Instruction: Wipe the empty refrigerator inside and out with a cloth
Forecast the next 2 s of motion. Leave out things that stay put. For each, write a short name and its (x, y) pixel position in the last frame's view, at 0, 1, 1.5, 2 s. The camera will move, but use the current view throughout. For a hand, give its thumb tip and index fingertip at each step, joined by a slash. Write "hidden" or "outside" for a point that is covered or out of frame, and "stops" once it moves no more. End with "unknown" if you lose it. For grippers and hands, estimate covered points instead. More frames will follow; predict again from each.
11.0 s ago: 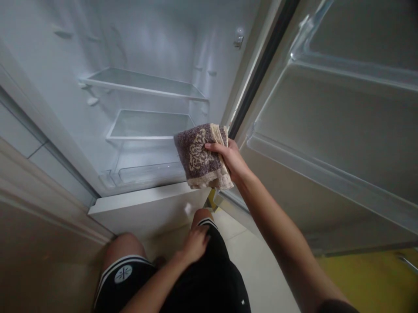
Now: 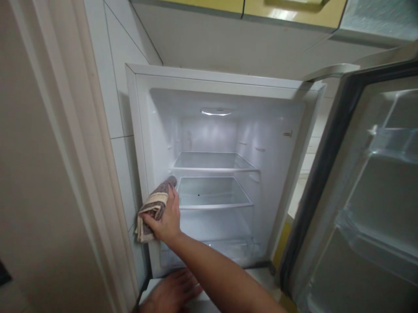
brown and beige patterned cloth: (154, 209) (150, 88) (148, 80) (146, 73)
left hand: (183, 312)/(205, 290) (188, 291)/(200, 288) (190, 291)/(202, 290) (183, 312)/(205, 294)
right hand: (140, 217)/(167, 186) (135, 72)/(144, 67) unknown

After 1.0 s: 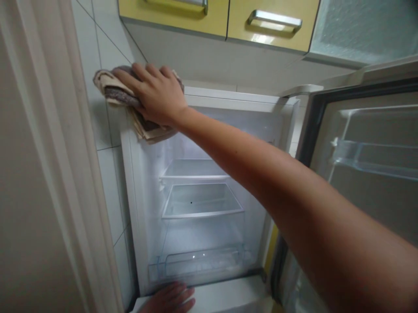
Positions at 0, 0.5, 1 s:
brown and beige patterned cloth: (138, 102) (137, 94) (135, 87)
left hand: (178, 307)/(190, 302) (180, 307)/(192, 304) outside/(196, 308)

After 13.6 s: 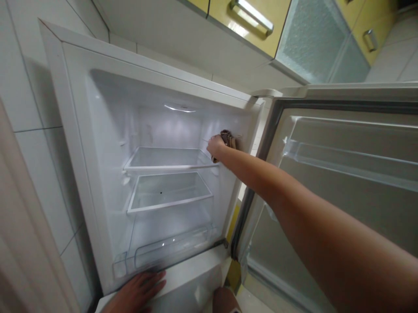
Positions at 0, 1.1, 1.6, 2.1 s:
brown and beige patterned cloth: hidden (188, 183) (167, 188) (134, 195)

